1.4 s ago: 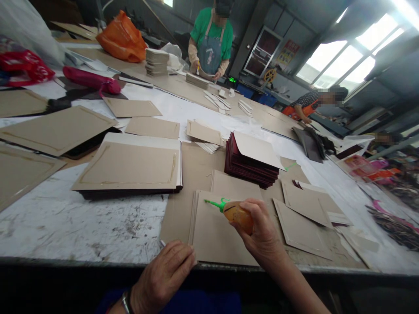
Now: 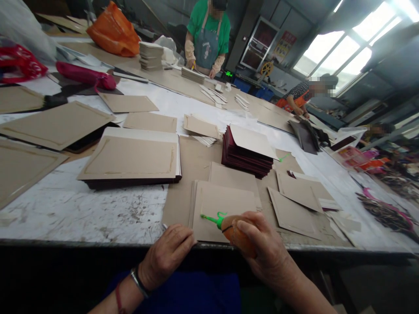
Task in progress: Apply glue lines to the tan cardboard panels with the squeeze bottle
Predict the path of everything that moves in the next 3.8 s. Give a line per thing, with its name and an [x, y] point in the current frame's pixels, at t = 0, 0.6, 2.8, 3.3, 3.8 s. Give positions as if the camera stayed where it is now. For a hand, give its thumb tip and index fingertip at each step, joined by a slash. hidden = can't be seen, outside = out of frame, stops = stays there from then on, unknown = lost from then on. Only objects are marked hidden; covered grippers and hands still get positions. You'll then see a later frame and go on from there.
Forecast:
amber glue squeeze bottle with green nozzle: [238, 235] [242, 255] [301, 235] [320, 276] [294, 236]
right hand: [242, 236]/[233, 229] [241, 261]/[238, 252] [295, 239]/[297, 229] [310, 279]/[314, 267] [291, 239]/[294, 230]

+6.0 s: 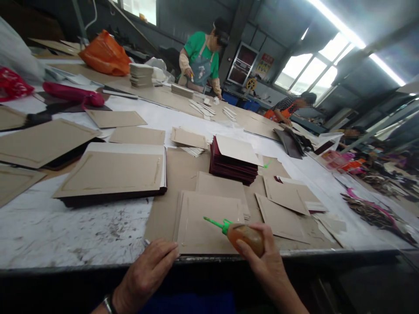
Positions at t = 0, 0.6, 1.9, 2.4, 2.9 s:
amber glue squeeze bottle with green nozzle: [245, 238] [226, 235] [285, 281] [283, 289] [246, 272]
right hand: [241, 240]/[249, 231] [223, 238]/[223, 227] [283, 281]/[290, 270] [277, 285]/[285, 273] [250, 268]/[252, 255]

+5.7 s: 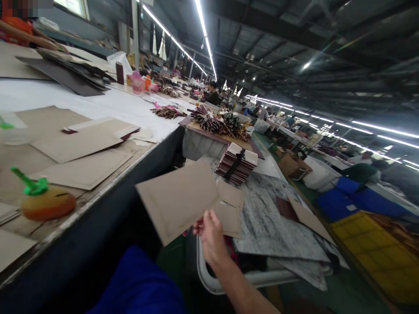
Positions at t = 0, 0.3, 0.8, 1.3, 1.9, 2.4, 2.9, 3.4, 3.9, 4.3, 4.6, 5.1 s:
amber glue squeeze bottle with green nozzle: [47, 202] [47, 202] [47, 202] [47, 202] [40, 205] outside outside hidden hidden hidden hidden hidden
tan cardboard panel: [180, 199] [260, 222] [250, 216] hidden hidden hidden hidden hidden hidden hidden hidden hidden
right hand: [207, 205]/[203, 217] [267, 228]/[266, 229] unknown

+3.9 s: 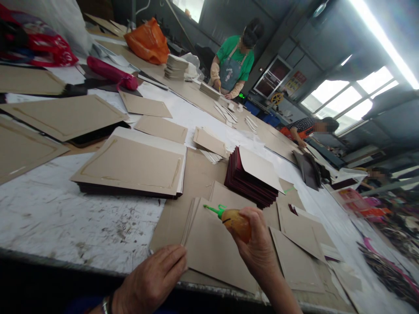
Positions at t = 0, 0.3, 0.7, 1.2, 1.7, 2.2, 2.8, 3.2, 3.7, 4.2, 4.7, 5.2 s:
amber glue squeeze bottle with green nozzle: [238, 224] [239, 231] [238, 226] [238, 239] [238, 261] [241, 295] [260, 313] outside outside [300, 271] [305, 282] outside
left hand: [178, 266]/[188, 262] [179, 266]/[189, 263] [180, 267]/[188, 265] [179, 267]/[186, 266] [176, 271]/[186, 266] [172, 269]/[184, 265] [173, 269]/[185, 265] [174, 269]/[186, 265] [175, 277]/[188, 268] [166, 276]/[182, 265] unknown
right hand: [233, 224]/[238, 216] [236, 231]/[240, 223] [233, 225]/[237, 217] [234, 238]/[238, 231] [236, 262]/[239, 252] [234, 297]/[240, 280] [253, 313]/[260, 299] outside outside [293, 269]/[304, 263] [297, 279]/[306, 273] outside

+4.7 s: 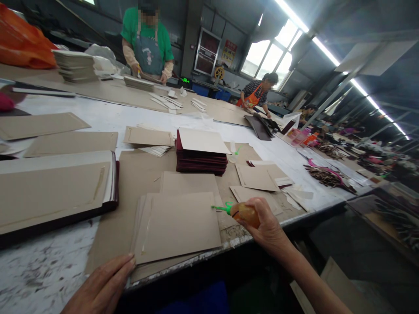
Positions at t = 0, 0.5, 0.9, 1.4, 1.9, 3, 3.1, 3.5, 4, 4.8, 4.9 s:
amber glue squeeze bottle with green nozzle: [245, 215] [257, 244] [256, 243] [251, 233] [259, 268] [184, 260] [200, 252] [238, 261] [232, 266] [243, 214] [241, 206]
right hand: [241, 216]/[245, 207] [251, 245]/[253, 235] [251, 243]/[253, 234] [246, 233]/[249, 225] [255, 264]/[259, 253] [184, 261]/[198, 240] [197, 251]/[211, 233] [236, 254]/[246, 243] [227, 266]/[236, 249] [246, 205]/[240, 201] [240, 200]/[239, 195]

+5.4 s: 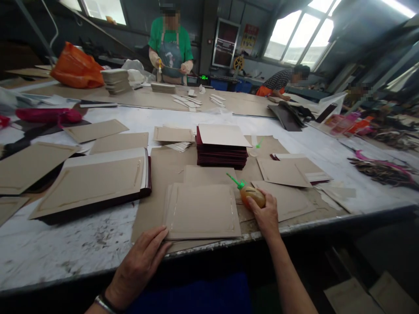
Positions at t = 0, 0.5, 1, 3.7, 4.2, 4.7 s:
amber glue squeeze bottle with green nozzle: [253, 198] [251, 195] [251, 199] [251, 199] [252, 201] [254, 209]
left hand: [166, 244]/[170, 231] [167, 243]/[167, 224] [167, 242]/[167, 226] [170, 264]/[170, 236] [163, 244]/[169, 230] unknown
right hand: [248, 197]/[256, 190] [252, 196]/[257, 191] [246, 247]/[239, 232] unknown

